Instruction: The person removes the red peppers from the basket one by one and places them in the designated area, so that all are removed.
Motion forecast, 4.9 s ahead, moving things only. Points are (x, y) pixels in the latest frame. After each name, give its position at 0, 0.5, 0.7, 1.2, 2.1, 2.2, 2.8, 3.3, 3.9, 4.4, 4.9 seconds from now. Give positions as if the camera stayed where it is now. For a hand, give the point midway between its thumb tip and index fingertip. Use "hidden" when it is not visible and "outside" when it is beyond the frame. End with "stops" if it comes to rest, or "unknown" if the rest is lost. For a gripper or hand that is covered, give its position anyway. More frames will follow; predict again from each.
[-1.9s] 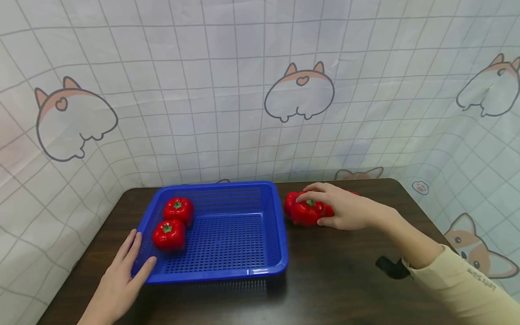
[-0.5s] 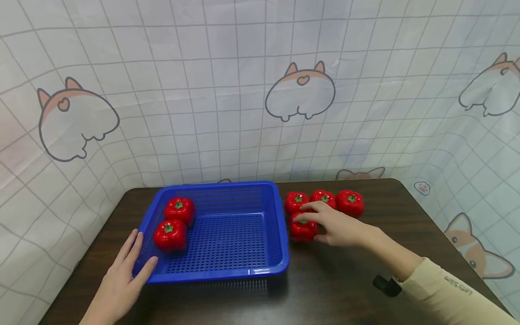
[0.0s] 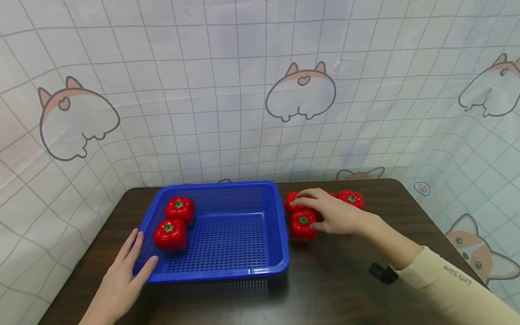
red bell pepper: (171, 235) (171, 235) (171, 235) (171, 235) (171, 235) (171, 235) (170, 237) (173, 239) (189, 237) (195, 238) (208, 235)
right hand: (299, 213) (272, 200) (259, 200) (231, 203) (188, 223) (184, 225) (174, 234) (175, 239) (187, 237) (194, 238) (207, 233)

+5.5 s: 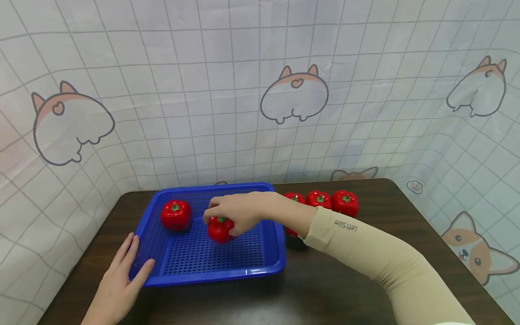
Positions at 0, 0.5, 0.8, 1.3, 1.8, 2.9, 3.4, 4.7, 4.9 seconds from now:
red bell pepper: (222, 227) (248, 210) (264, 201) (289, 195) (308, 194) (332, 211) (334, 223) (328, 225) (327, 227)
right hand: (221, 227) (245, 210) (260, 201) (282, 193) (302, 194) (325, 209) (326, 223) (319, 215) (314, 209)

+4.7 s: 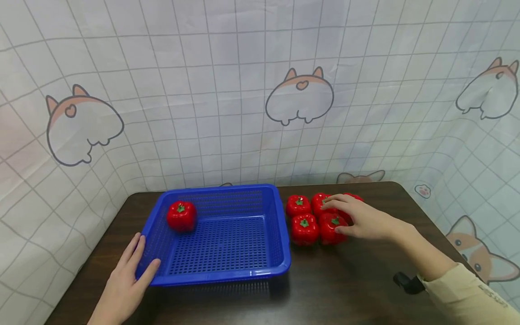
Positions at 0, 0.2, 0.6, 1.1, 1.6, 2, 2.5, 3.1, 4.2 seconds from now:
right hand: (325, 218) (320, 212) (303, 202) (280, 193) (259, 193) (241, 195) (221, 206) (198, 215) (179, 220)

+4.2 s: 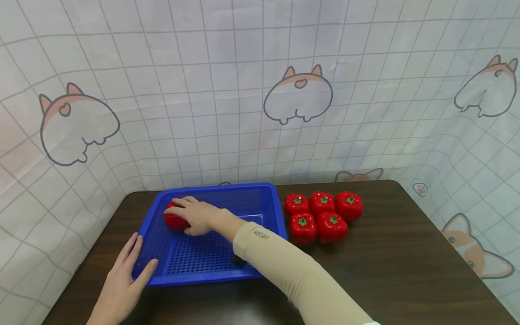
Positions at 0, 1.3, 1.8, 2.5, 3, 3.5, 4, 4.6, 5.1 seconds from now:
red bell pepper: (178, 217) (191, 217) (199, 222) (208, 226) (218, 222) (241, 211) (278, 198) (325, 192) (350, 198)
right hand: (177, 220) (186, 217) (193, 222) (202, 225) (213, 223) (236, 212) (272, 201) (319, 193) (341, 195)

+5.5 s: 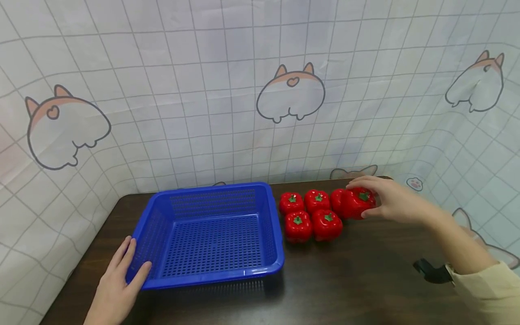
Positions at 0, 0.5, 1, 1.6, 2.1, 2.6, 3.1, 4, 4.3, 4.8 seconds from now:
red bell pepper: (358, 203) (361, 215) (359, 222) (354, 222) stops
red bell pepper: (339, 202) (339, 202) (339, 202) (339, 202) (339, 202) (339, 202) (339, 202) (330, 188) stops
right hand: (349, 200) (352, 213) (350, 220) (346, 218) (344, 213) (350, 198) (344, 181) (328, 185) stops

